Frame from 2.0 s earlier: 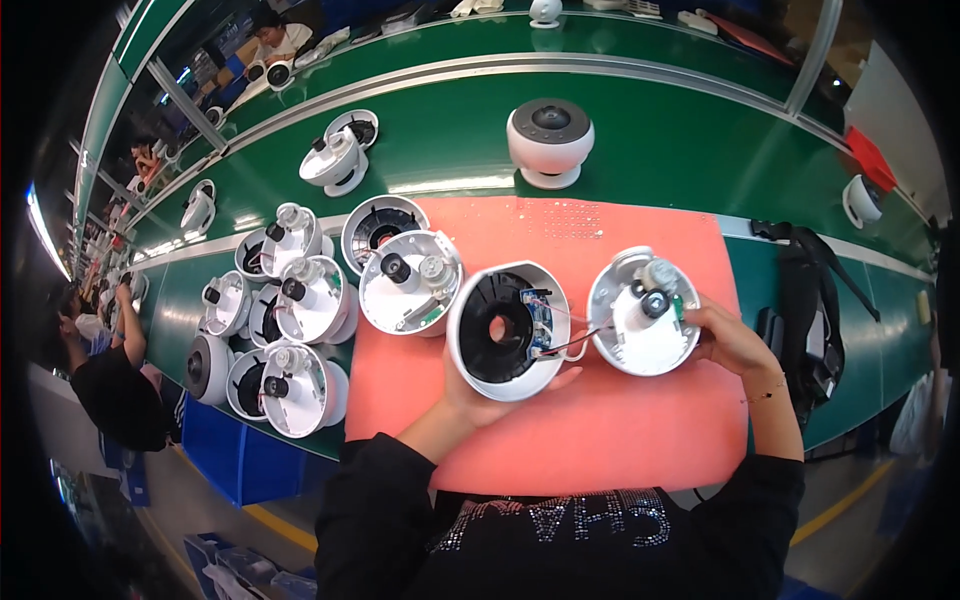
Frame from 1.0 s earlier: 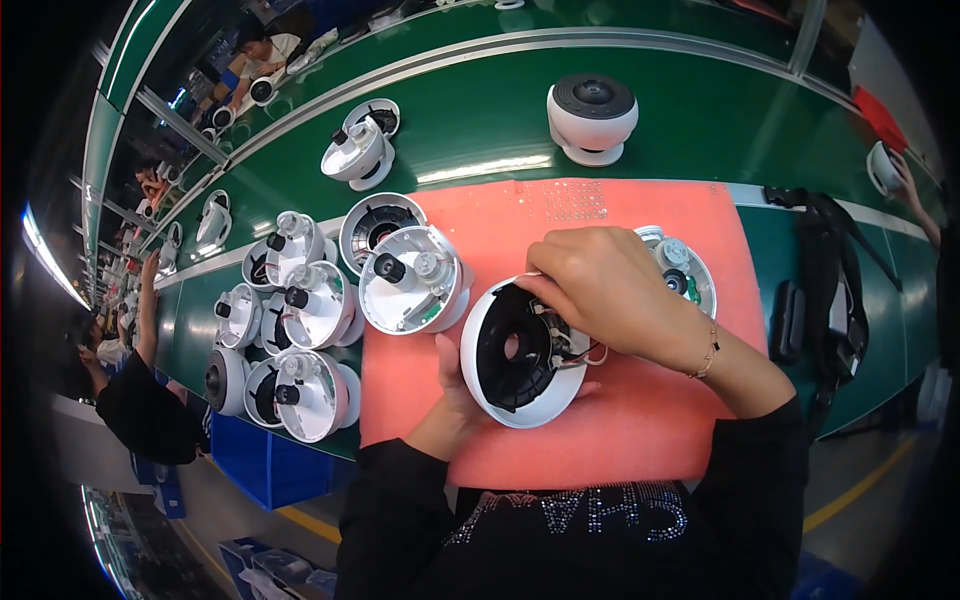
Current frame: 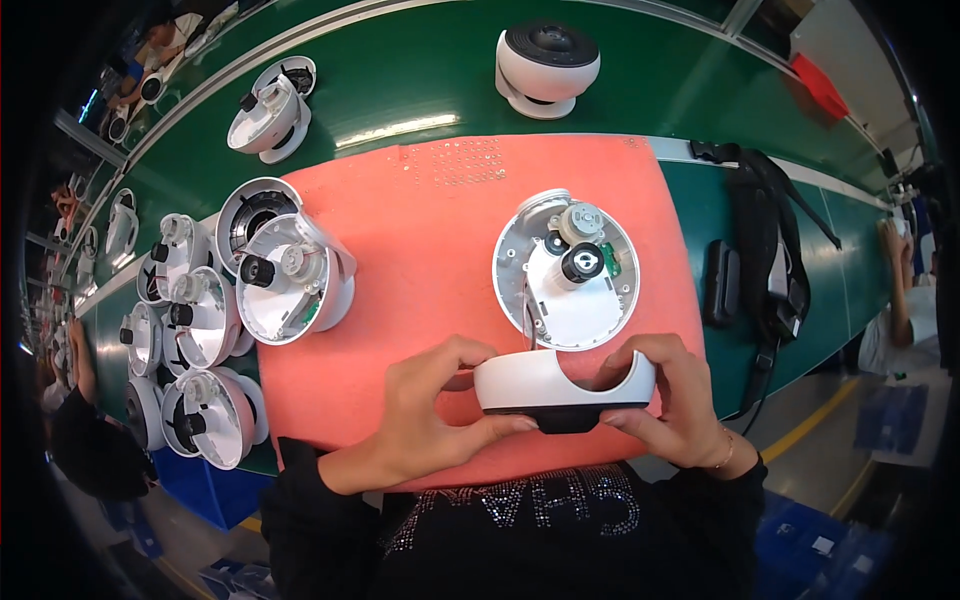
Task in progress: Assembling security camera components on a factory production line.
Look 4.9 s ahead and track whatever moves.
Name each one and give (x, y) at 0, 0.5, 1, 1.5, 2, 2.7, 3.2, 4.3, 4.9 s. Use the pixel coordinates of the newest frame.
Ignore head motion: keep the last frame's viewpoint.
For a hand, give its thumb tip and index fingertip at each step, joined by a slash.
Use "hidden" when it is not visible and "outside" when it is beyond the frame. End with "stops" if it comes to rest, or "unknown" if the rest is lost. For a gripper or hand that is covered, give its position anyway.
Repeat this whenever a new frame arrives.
white camera cover with black face: (564, 391) (564, 319) (575, 273) (596, 286) (586, 318) (571, 357) (571, 345) (589, 281) (588, 276)
left hand: (526, 424)/(500, 362) (516, 351)/(503, 306) (542, 273)/(520, 283) (555, 330)/(525, 292) (535, 360)/(513, 307) (519, 392)/(502, 336) (514, 381)/(492, 314) (543, 296)/(515, 291) (556, 330)/(522, 276)
right hand: (598, 427)/(611, 353) (615, 365)/(622, 243) (602, 353)/(620, 233) (601, 375)/(674, 227) (625, 399)/(664, 262) (618, 377)/(636, 299) (604, 402)/(629, 277) (636, 343)/(634, 219) (600, 372)/(661, 208)

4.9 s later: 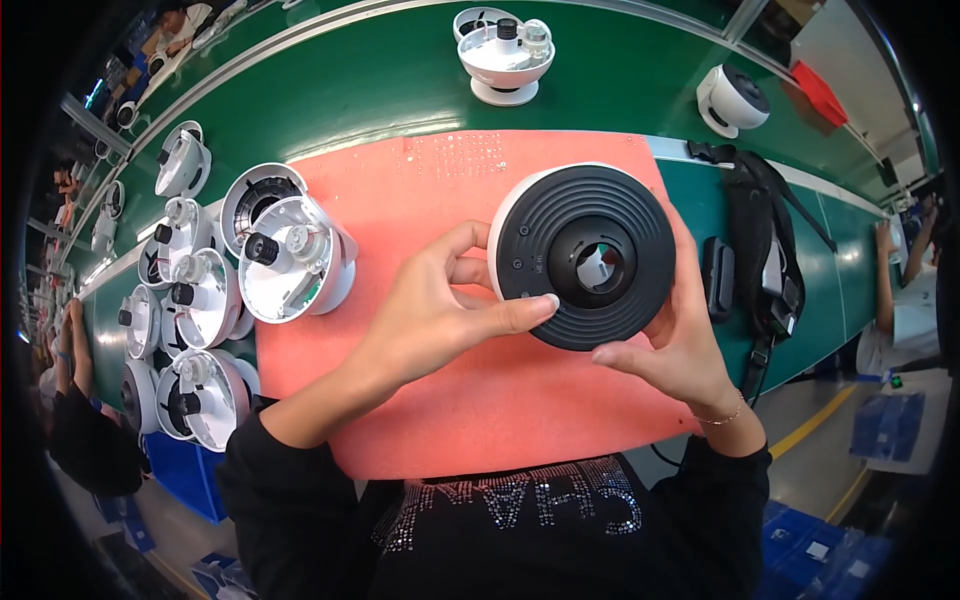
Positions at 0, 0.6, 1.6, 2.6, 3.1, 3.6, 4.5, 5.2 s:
white camera cover with black face: (583, 256) (596, 248) (579, 253) (566, 258) (568, 254) (562, 247) (568, 262) (601, 215)
white camera base with lens: (567, 240) (567, 240) hidden hidden hidden hidden hidden (578, 116)
left hand: (552, 306)/(520, 258) (560, 239)/(538, 262) (526, 276)/(478, 270) (522, 287)/(463, 273) (525, 267)/(460, 267) (528, 265)/(461, 265) (547, 265)/(537, 243) (541, 266)/(495, 120)
right hand: (596, 351)/(655, 193) (629, 288)/(636, 203) (623, 217)/(630, 236) (613, 228)/(626, 237) (616, 222)/(635, 237) (581, 317)/(538, 253) (604, 241)/(591, 215) (635, 263)/(657, 90)

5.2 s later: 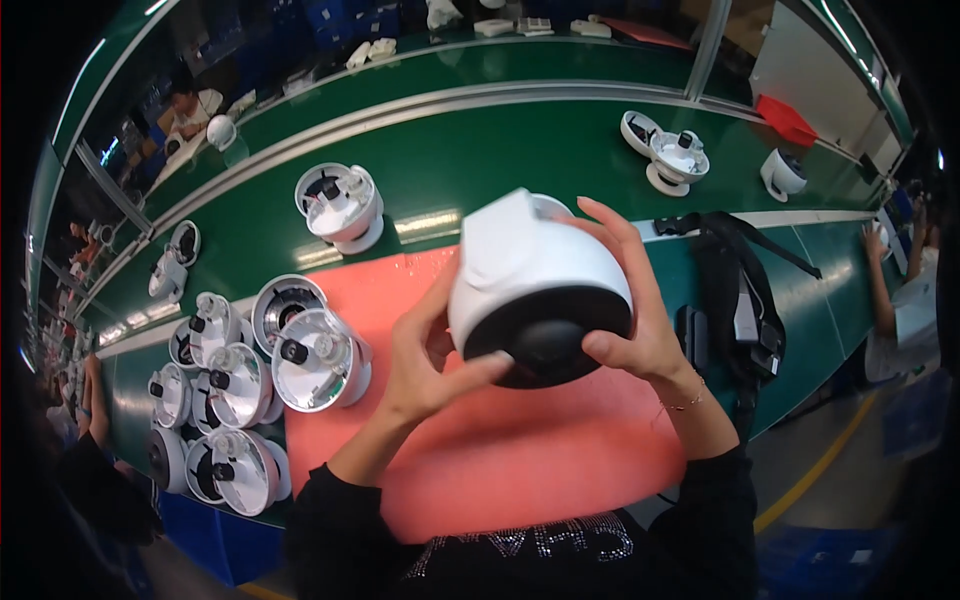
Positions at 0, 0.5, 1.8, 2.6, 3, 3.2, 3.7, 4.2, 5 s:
white camera cover with black face: (540, 322) (518, 155) (545, 164) (545, 164) (590, 155) (537, 150) (405, 228) (491, 195) (590, 150)
white camera base with lens: (528, 240) (514, 196) (545, 200) (545, 200) (595, 193) (578, 127) (444, 171) (508, 146) (523, 147)
white camera cover with black face: (642, 132) (642, 132) (590, 81) (426, 376) (442, 387) stops
white camera base with lens: (678, 160) (678, 160) (657, 98) (530, 335) stops
left hand: (507, 362)/(469, 248) (495, 155)/(487, 172) (517, 168)/(486, 182) (361, 359)/(405, 341) (415, 416)/(374, 331) (400, 178)/(437, 166) (366, 180)/(413, 148) (423, 122)/(442, 127) (594, 178)/(531, 118)
right hand: (575, 352)/(589, 204) (533, 155)/(516, 180) (683, 112)/(670, 117) (597, 228)/(596, 224) (592, 167)/(602, 166) (549, 197)/(604, 120) (467, 268)/(502, 138) (497, 210)/(550, 119) (626, 118)/(585, 124)

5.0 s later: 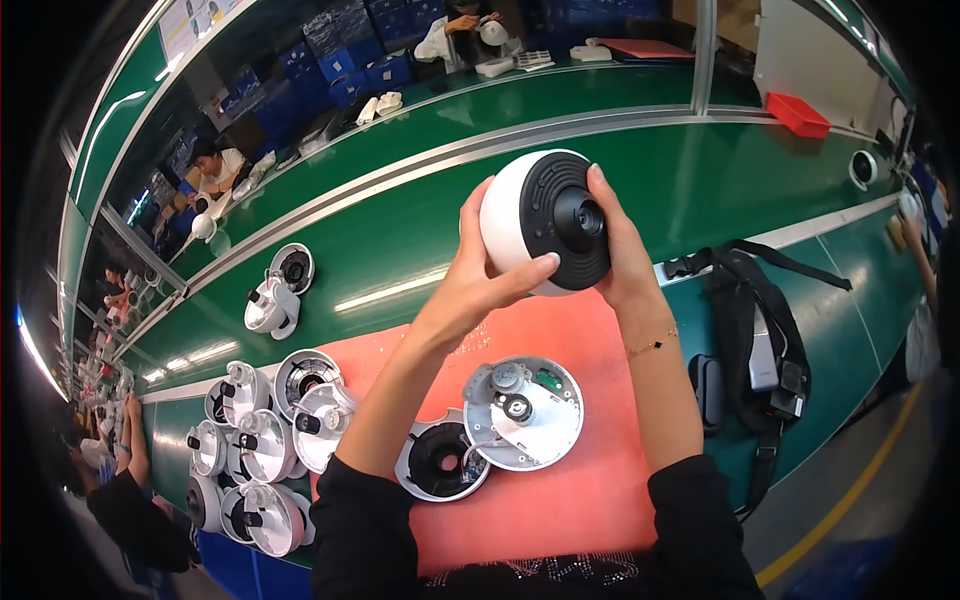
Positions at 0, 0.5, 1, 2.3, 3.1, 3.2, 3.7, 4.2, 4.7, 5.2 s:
white camera cover with black face: (558, 219) (429, 216) (434, 225) (462, 272) stops
white camera base with lens: (497, 219) (441, 252) (445, 258) (490, 277) stops
white camera cover with black face: (390, 243) (390, 243) (508, 213) (513, 566) (621, 589) (624, 561) (609, 536) stops
white camera base with lens: (432, 260) (432, 260) (595, 222) (608, 520) (584, 484) stops
left hand: (555, 259)/(499, 186) (406, 220)/(422, 224) (415, 233)/(397, 256) (446, 581)/(514, 528) outside/(557, 571) (563, 588)/(550, 559) (561, 560)/(514, 544) (559, 556)/(514, 548) (556, 554)/(509, 548) (558, 545)/(533, 527)
right hand: (601, 169)/(564, 180) (609, 217)/(631, 235) (633, 229)/(634, 215) (669, 517)/(664, 459) outside/(657, 569) (650, 593)/(672, 543) (651, 501)/(671, 503) (637, 511)/(665, 506) (604, 583)/(569, 560) (625, 533)/(636, 480)

